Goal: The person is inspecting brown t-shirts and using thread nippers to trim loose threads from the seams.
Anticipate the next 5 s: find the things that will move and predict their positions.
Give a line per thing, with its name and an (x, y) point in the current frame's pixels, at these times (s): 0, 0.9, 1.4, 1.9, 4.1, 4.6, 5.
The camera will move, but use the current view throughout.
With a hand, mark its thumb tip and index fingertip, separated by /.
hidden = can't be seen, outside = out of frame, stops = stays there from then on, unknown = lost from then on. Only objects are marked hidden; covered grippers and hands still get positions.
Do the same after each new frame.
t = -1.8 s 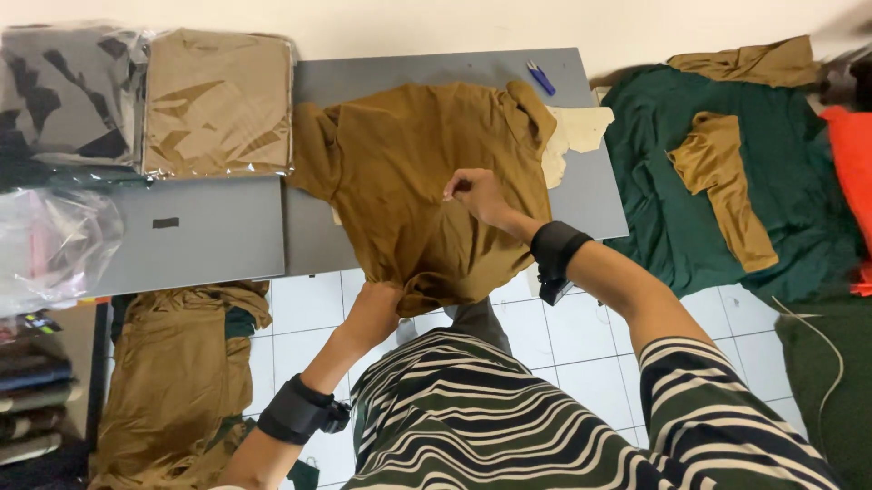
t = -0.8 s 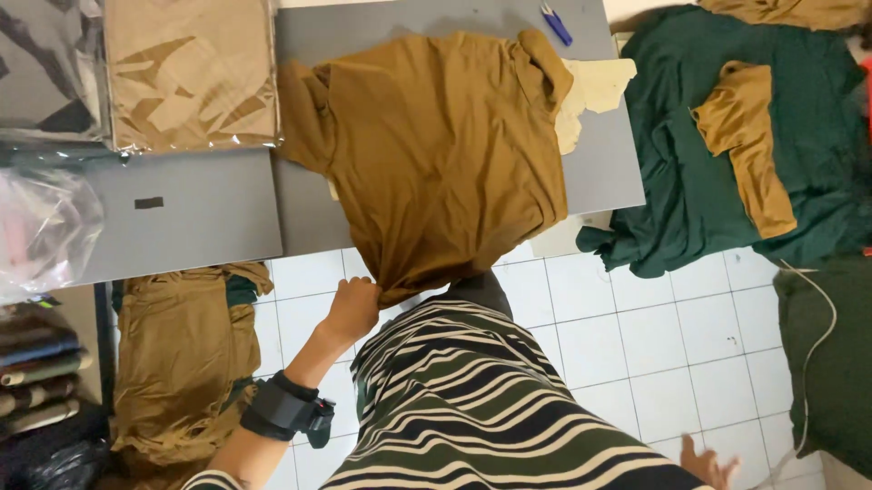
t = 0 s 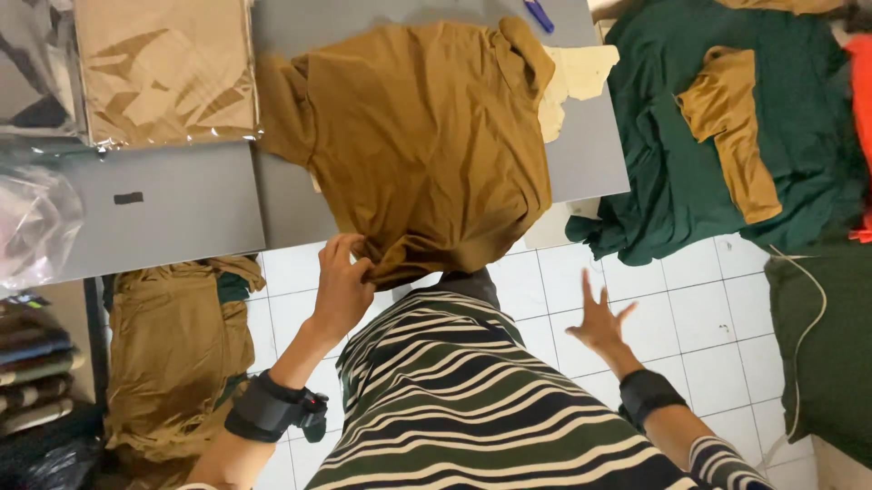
brown t-shirt: (422, 147) (428, 143) (405, 133) (397, 110) (396, 118) (390, 115) (379, 124)
blue thread nippers: (538, 14) (538, 14) (538, 14) (538, 14) hidden (579, 153) (568, 133)
left hand: (363, 283)/(373, 270) (374, 263)/(397, 244) (509, 200)/(519, 187) (527, 201)/(535, 178) (526, 201)/(532, 182) (535, 196)/(548, 165) (538, 191)/(552, 162)
right hand: (563, 332)/(593, 274) (527, 216)/(530, 217) (535, 213)/(532, 203) (527, 217)/(524, 199) (619, 163)/(624, 160) (538, 222)/(544, 209) (533, 204)/(539, 201)

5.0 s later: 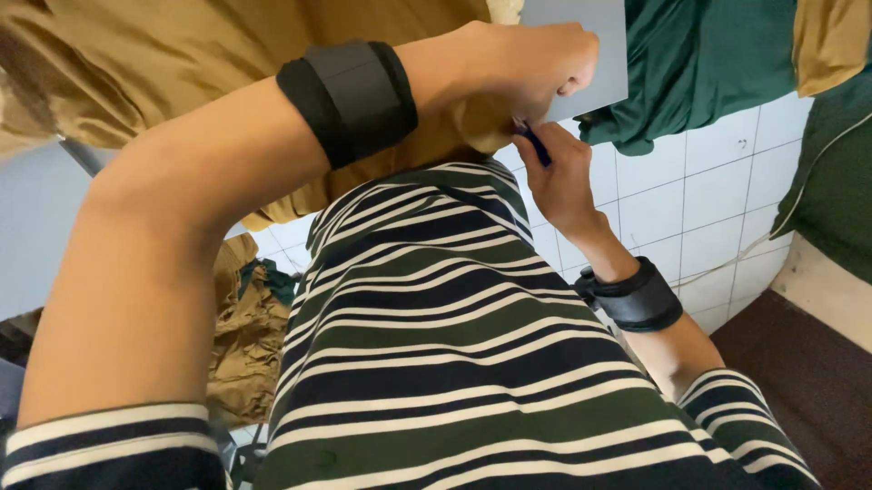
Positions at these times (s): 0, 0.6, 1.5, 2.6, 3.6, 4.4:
brown t-shirt: (245, 48) (286, 110) (323, 57) (299, 69) (306, 62) (314, 59)
blue thread nippers: (533, 142) (558, 129) (587, 132) (578, 145) (577, 149) (553, 180)
left hand: (527, 111)/(546, 67) (282, 339)/(281, 315) (515, 148)/(539, 128) (517, 120)/(529, 110) (527, 131)/(550, 116) (517, 120)/(545, 103)
right hand: (517, 138)/(528, 132) (524, 118)/(528, 128) (540, 136)/(569, 135) (534, 142)/(557, 141) (533, 139)/(527, 131) (527, 174)/(537, 148)

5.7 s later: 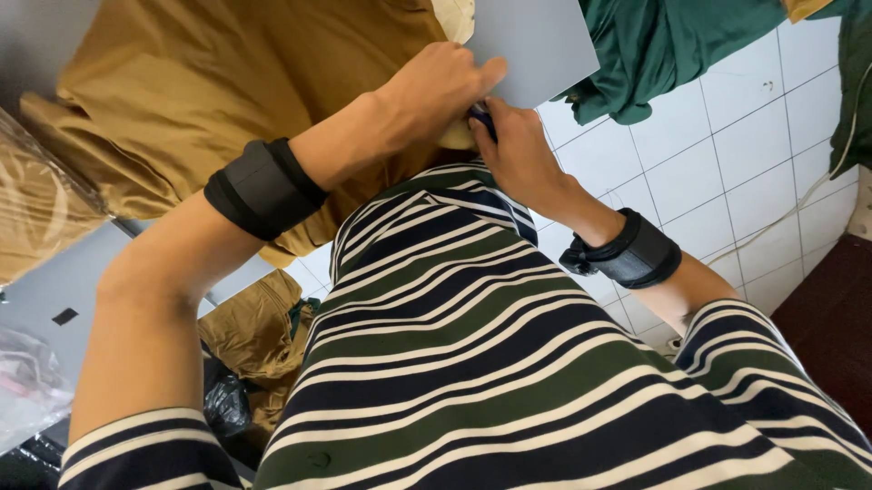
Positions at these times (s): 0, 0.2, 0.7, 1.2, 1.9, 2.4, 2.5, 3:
brown t-shirt: (259, 88) (257, 98) (308, 114) (308, 114) (308, 114) (331, 128) (320, 161) (303, 146)
blue thread nippers: (482, 118) (482, 118) outside outside outside stops
left hand: (469, 93)/(480, 71) (473, 93)/(479, 73) (373, 205)/(367, 195) (368, 330)/(354, 322) (407, 293)/(395, 296) (444, 302)/(401, 253) (447, 286)/(397, 248) (409, 302)/(369, 271)
right hand: (474, 121)/(478, 112) (473, 117)/(475, 113) outside unknown

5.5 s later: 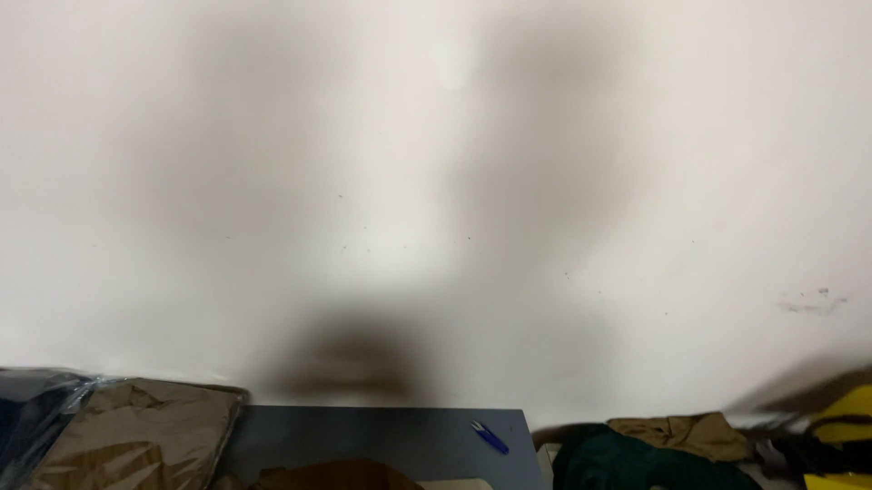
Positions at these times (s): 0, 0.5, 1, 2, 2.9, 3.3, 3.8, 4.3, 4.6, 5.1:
brown t-shirt: hidden hidden outside outside outside outside outside outside (412, 467) (363, 483)

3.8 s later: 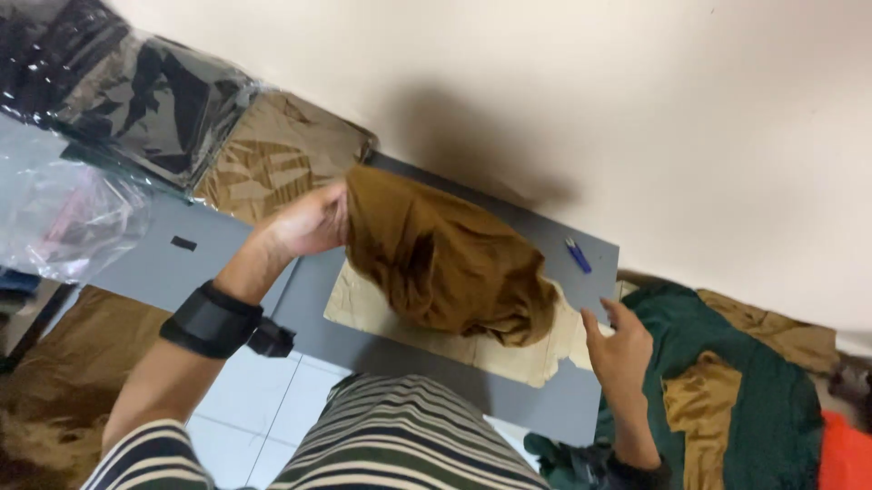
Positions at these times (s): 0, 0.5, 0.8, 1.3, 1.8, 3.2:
brown t-shirt: (443, 259) (475, 281) (482, 249) (433, 241) (493, 236) (458, 231)
left hand: (360, 180)/(390, 192) (503, 247)/(501, 268) (461, 185)/(489, 198) (392, 194)/(412, 184) (480, 248)/(445, 245) (401, 189)/(421, 150)
right hand: (585, 307)/(596, 298) (478, 284)/(468, 260) (540, 255)/(517, 234) (682, 263)/(717, 240) (585, 219)/(572, 209) (580, 266)/(603, 230)

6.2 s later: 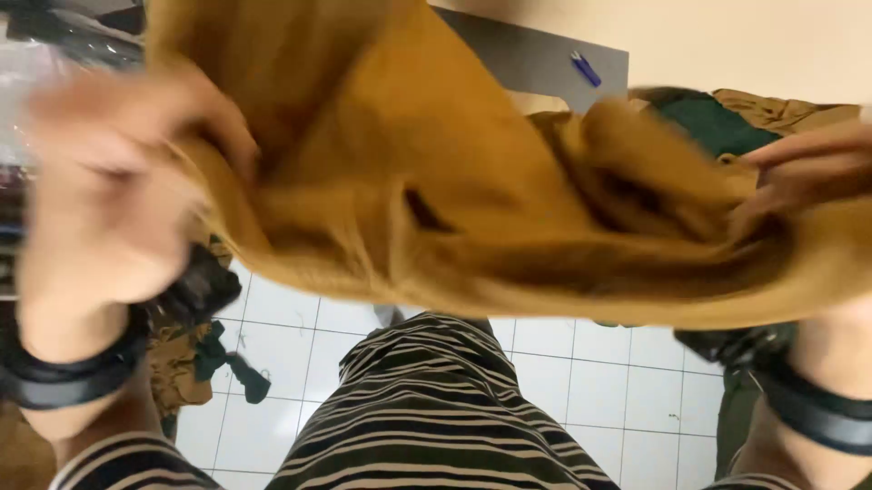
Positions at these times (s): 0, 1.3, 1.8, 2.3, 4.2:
brown t-shirt: (436, 177) (418, 204) (420, 254) (468, 276) (523, 263)
left hand: (224, 176)/(252, 189) (323, 157)/(316, 147) (239, 236)/(233, 239) (256, 251)/(264, 240) unknown

